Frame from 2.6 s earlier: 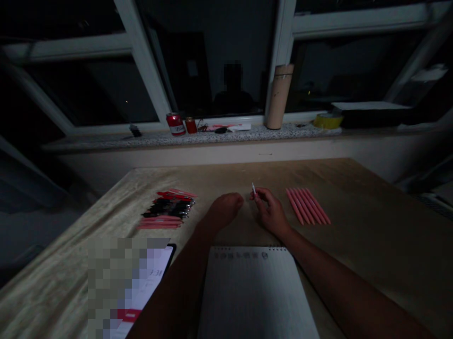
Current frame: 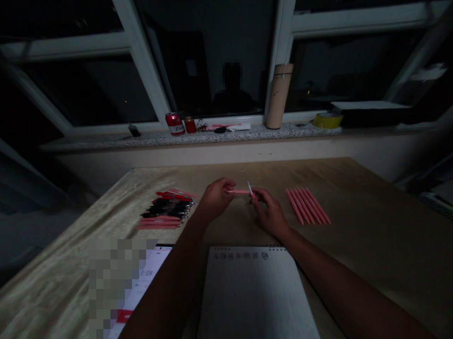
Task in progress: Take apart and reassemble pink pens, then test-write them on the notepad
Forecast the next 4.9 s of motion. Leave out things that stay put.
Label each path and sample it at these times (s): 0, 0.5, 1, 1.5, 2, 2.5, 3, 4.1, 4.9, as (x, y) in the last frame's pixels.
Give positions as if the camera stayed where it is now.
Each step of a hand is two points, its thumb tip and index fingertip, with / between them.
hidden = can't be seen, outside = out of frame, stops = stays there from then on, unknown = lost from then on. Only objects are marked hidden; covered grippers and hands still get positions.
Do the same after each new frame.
pink pen barrel: (239, 192) (232, 176) (233, 179) (235, 180) (239, 183) (242, 187) (243, 187) hidden hidden
left hand: (234, 194)/(235, 187) (230, 176)/(220, 168) (234, 178)/(225, 169) (235, 178)/(226, 169) (241, 183)/(233, 172) (245, 188)/(238, 177) (246, 189)/(240, 178) (248, 191)/(241, 183) (247, 194)/(245, 181)

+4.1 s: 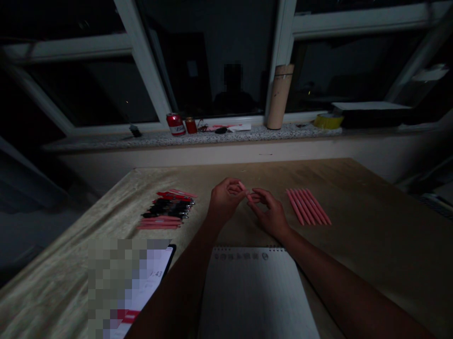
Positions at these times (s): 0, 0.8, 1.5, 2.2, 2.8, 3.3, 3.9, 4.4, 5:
left hand: (248, 192)/(242, 184) (248, 195)/(245, 182) (250, 194)/(246, 184) (250, 193)/(248, 191) (250, 192)/(253, 187) (250, 192)/(255, 188) (252, 193)/(251, 192) (252, 191)/(251, 191) (253, 192)/(255, 196)
right hand: (251, 203)/(252, 191) (251, 203)/(252, 190) (251, 203)/(252, 190) (251, 203)/(252, 190) (249, 205)/(249, 200) (250, 204)/(248, 201) (251, 204)/(244, 202) (250, 205)/(245, 205) (249, 205)/(246, 208)

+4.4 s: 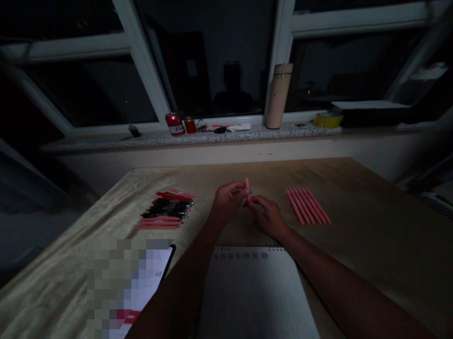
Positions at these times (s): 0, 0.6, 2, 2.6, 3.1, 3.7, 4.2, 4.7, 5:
pink pen with white refill: (248, 194) (250, 196) (253, 191) (255, 197) (254, 196) (255, 197) (255, 197) (257, 192) (260, 194)
left hand: (252, 191)/(250, 191) (252, 192)/(255, 195) (242, 194)/(240, 194) (245, 201)/(243, 196) (245, 201)/(243, 197) (245, 202)/(244, 197) (245, 202)/(244, 198) (246, 200)/(245, 203) (256, 211)/(252, 214)
right hand: (250, 204)/(245, 205) (249, 205)/(245, 207) (279, 184)/(267, 189) (277, 185)/(264, 192) (278, 185)/(264, 193) (280, 185)/(267, 192) (278, 185)/(266, 192) (261, 190)/(263, 190) (263, 188)/(263, 188)

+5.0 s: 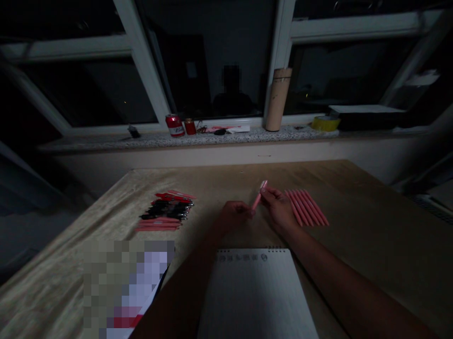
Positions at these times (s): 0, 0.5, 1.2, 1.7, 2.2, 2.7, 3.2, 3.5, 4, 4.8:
pink pen with white refill: (259, 196) (290, 197) (322, 207) stops
left hand: (256, 212)/(251, 216) (264, 212)/(261, 213) (285, 199)/(285, 197) (284, 200)/(284, 198) (284, 200)/(284, 198) (284, 200)/(284, 199) (284, 202)/(283, 200) (267, 201)/(267, 199) (243, 216)/(244, 216) (228, 226)/(228, 223)
right hand: (262, 190)/(263, 190) (286, 185)/(286, 186) (312, 195)/(312, 198) (312, 195)/(314, 201) (311, 195)/(313, 200) (311, 196)/(311, 200) (311, 190)/(311, 195) (295, 184)/(293, 190) (249, 209)/(250, 214) (243, 214)/(243, 218)

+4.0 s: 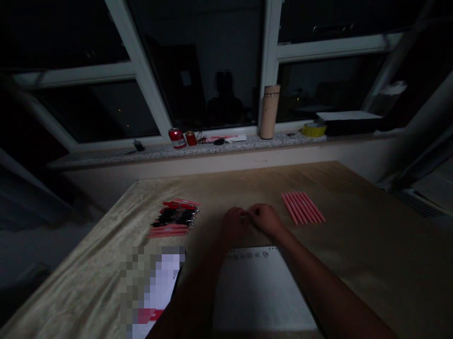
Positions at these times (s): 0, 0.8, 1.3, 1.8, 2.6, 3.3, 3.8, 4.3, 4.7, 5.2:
pink pen: hidden hidden (184, 231) (187, 229) (255, 198) (247, 207) (239, 202) (247, 201) stops
left hand: (245, 218)/(246, 218) (232, 228)/(232, 226) (174, 235)/(181, 230) (185, 230)/(185, 229) (255, 207)/(253, 206) (249, 207)/(246, 206) (244, 205)/(238, 199) (235, 200)/(235, 200) stops
right hand: (251, 211)/(251, 216) (245, 217)/(245, 220) (191, 233)/(193, 230) (198, 228)/(197, 228) (254, 200)/(251, 201) (249, 210)/(245, 208) (244, 216)/(242, 209) (258, 201)/(257, 199) (264, 196)/(262, 197) (267, 194)/(263, 196)

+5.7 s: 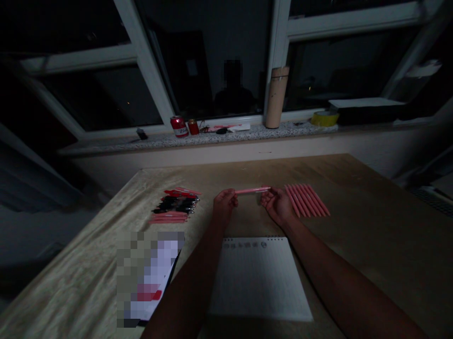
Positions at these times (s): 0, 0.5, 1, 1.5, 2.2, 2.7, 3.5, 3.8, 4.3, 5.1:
pink pen: (251, 191) (258, 190) (257, 191) (257, 191) (257, 191) (257, 191) (257, 191) (257, 191) (244, 195) (245, 201)
left hand: (235, 192)/(234, 191) (244, 197)/(242, 197) (243, 197)/(241, 197) (242, 198)/(241, 197) (243, 197)/(241, 197) (243, 197)/(241, 196) (242, 197)/(241, 196) (243, 197)/(241, 196) (233, 197)/(232, 197) (238, 202)/(238, 205)
right hand: (271, 188)/(267, 188) (278, 183)/(262, 187) (275, 184)/(266, 187) (274, 185)/(266, 187) (276, 185)/(266, 186) (274, 185)/(266, 187) (273, 185)/(266, 187) (276, 184)/(266, 187) (262, 189)/(261, 191) (249, 204)/(248, 200)

